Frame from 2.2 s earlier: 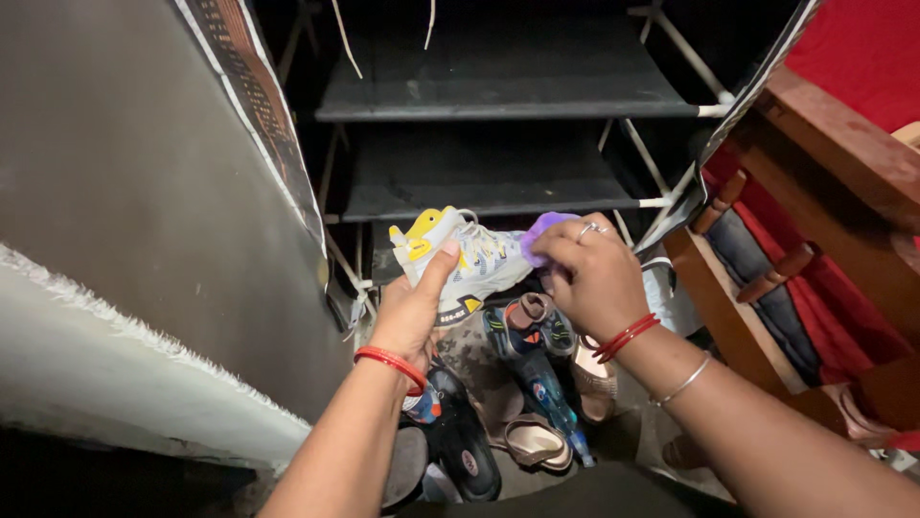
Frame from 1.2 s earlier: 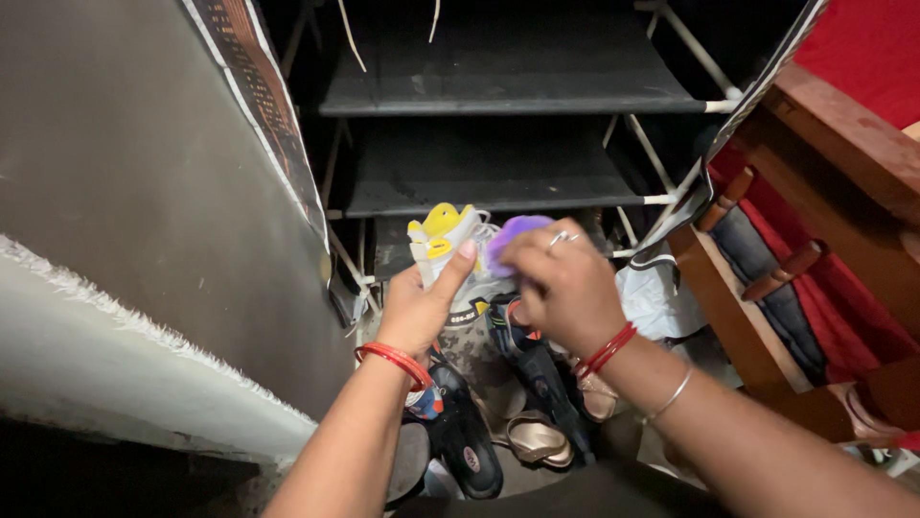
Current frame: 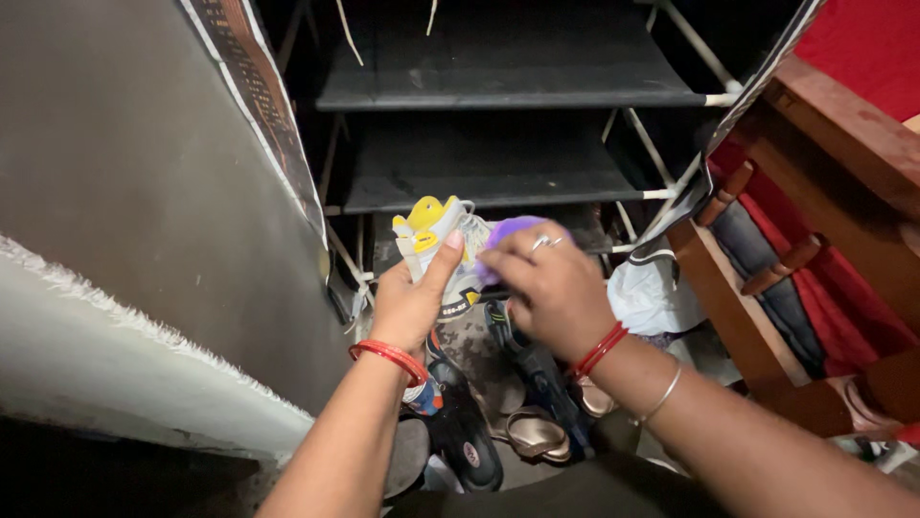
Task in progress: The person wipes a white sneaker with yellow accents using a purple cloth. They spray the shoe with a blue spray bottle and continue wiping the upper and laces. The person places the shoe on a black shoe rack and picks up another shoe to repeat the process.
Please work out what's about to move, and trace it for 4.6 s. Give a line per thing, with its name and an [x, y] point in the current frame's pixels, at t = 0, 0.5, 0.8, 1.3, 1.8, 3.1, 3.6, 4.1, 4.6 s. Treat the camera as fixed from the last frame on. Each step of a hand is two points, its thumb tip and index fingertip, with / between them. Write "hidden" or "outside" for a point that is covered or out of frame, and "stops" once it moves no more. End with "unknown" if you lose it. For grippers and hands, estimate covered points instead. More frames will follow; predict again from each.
white sneaker with yellow accents: [457, 255] [460, 257] [472, 258] [459, 256] [454, 257] [453, 253] [469, 258] [492, 269] [478, 265]
purple cloth: [510, 237] [501, 249] [543, 233] [526, 233] [509, 246] [492, 247] [519, 241] [544, 232] [561, 268]
left hand: [454, 239]/[460, 242] [461, 244]/[463, 246] [461, 246]/[467, 246] [442, 236]/[458, 243] [442, 235]/[454, 245] [454, 241]/[459, 242] [473, 253]/[474, 254] [489, 269]/[489, 268] [499, 290]/[479, 267]
right hand: [517, 296]/[489, 258] [515, 292]/[487, 271] [555, 254]/[534, 239] [525, 287]/[502, 265] [512, 307]/[483, 282] [511, 297]/[483, 279] [535, 278]/[512, 259] [557, 251]/[535, 235] [560, 230]/[551, 204]

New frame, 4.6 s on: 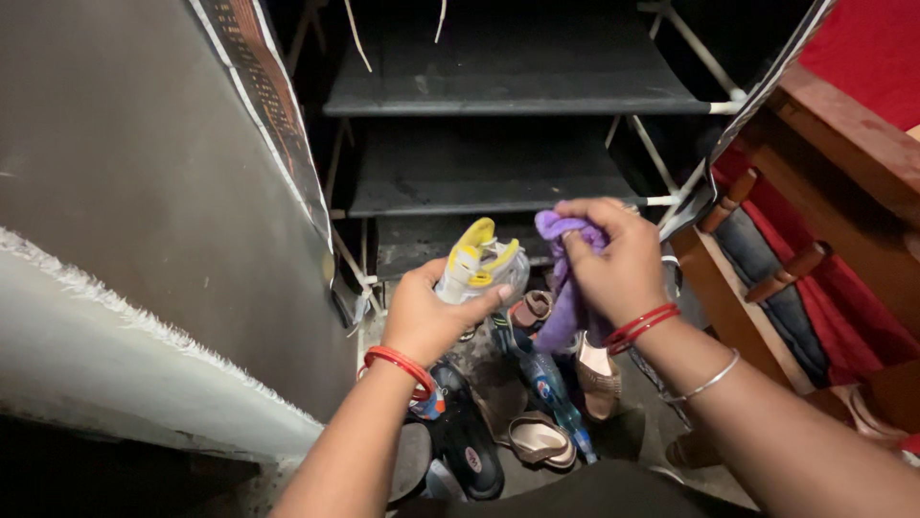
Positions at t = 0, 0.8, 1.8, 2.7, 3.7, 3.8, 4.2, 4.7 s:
white sneaker with yellow accents: [483, 269] [507, 268] [498, 298] [489, 315] [502, 306] [495, 298] [481, 297] [465, 292]
purple cloth: [566, 273] [560, 312] [538, 238] [516, 250] [553, 269] [515, 262] [501, 291] [551, 263]
left hand: [504, 294]/[484, 271] [484, 262]/[416, 224] [482, 275]/[482, 260] [488, 286]/[475, 259] [488, 281]/[481, 257] [476, 270]/[470, 250] [466, 266]/[449, 262] [438, 263]/[434, 266]
right hand: [566, 236]/[557, 210] [546, 259]/[544, 241] [545, 274]/[527, 257] [512, 298]/[499, 279] [541, 253]/[532, 232] [516, 283]/[505, 262] [517, 307]/[496, 290] [567, 273]/[556, 254]

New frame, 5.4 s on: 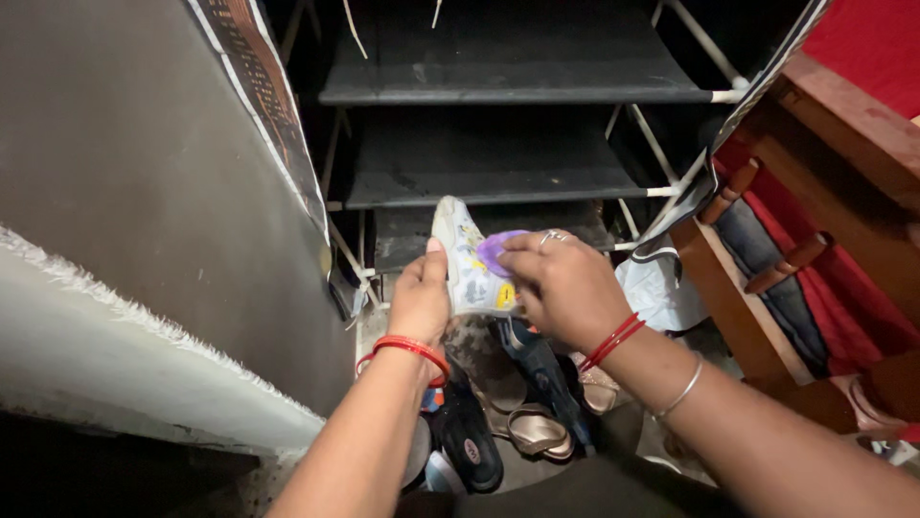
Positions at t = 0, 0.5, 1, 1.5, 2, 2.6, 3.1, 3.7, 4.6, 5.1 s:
white sneaker with yellow accents: [469, 265] [454, 252] [446, 249] [452, 260] [465, 256] [471, 268] [473, 250] [457, 232] [469, 239] [455, 231]
purple cloth: [499, 252] [511, 235] [506, 232] [515, 222] [509, 229] [539, 295] [539, 279] [490, 251] [533, 241] [507, 238]
left hand: [435, 243]/[456, 260] [414, 233]/[440, 249] [399, 233]/[436, 241] [402, 250]/[462, 261] [426, 249]/[470, 262] [438, 244]/[492, 274] [488, 262]/[478, 264] [448, 238]/[464, 253] [448, 241]/[461, 255] [445, 236]/[456, 254]
right hand: [519, 280]/[498, 259] [516, 301]/[493, 253] [517, 293]/[491, 253] [537, 267]/[516, 234] [521, 285]/[494, 256] [521, 270]/[502, 224] [526, 255]/[517, 214] [509, 283]/[485, 261] [553, 256]/[534, 237] [523, 281]/[496, 252]

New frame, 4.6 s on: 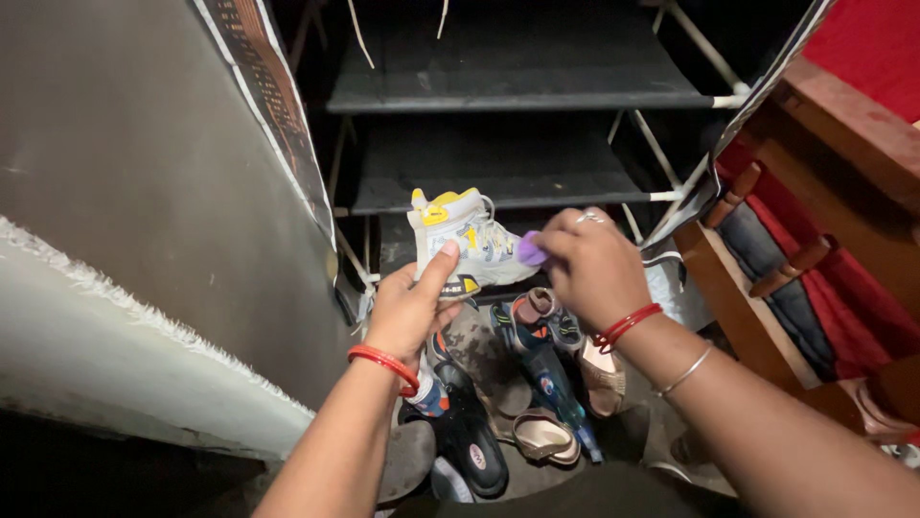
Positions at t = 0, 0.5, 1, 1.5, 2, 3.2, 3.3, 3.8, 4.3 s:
white sneaker with yellow accents: [469, 248] [455, 239] [461, 254] [473, 265] [483, 279] [463, 259] [462, 260] [437, 239] [436, 235]
purple cloth: [532, 249] [506, 246] [490, 258] [522, 256] [514, 250] [538, 232] [494, 249] [482, 277] [491, 272]
left hand: [448, 250]/[461, 263] [445, 244]/[456, 262] [486, 286]/[479, 276] [481, 303]/[472, 276] [492, 317]/[475, 281] [419, 244]/[484, 259] [424, 245]/[483, 257] [400, 244]/[462, 245] [388, 242]/[453, 237]
right hand: [552, 263]/[533, 245] [522, 288]/[495, 261] [520, 286]/[497, 258] [533, 264]/[518, 247] [541, 266]/[511, 244] [528, 243]/[529, 207] [508, 276]/[488, 245] [502, 301]/[469, 286] [509, 294]/[480, 273]

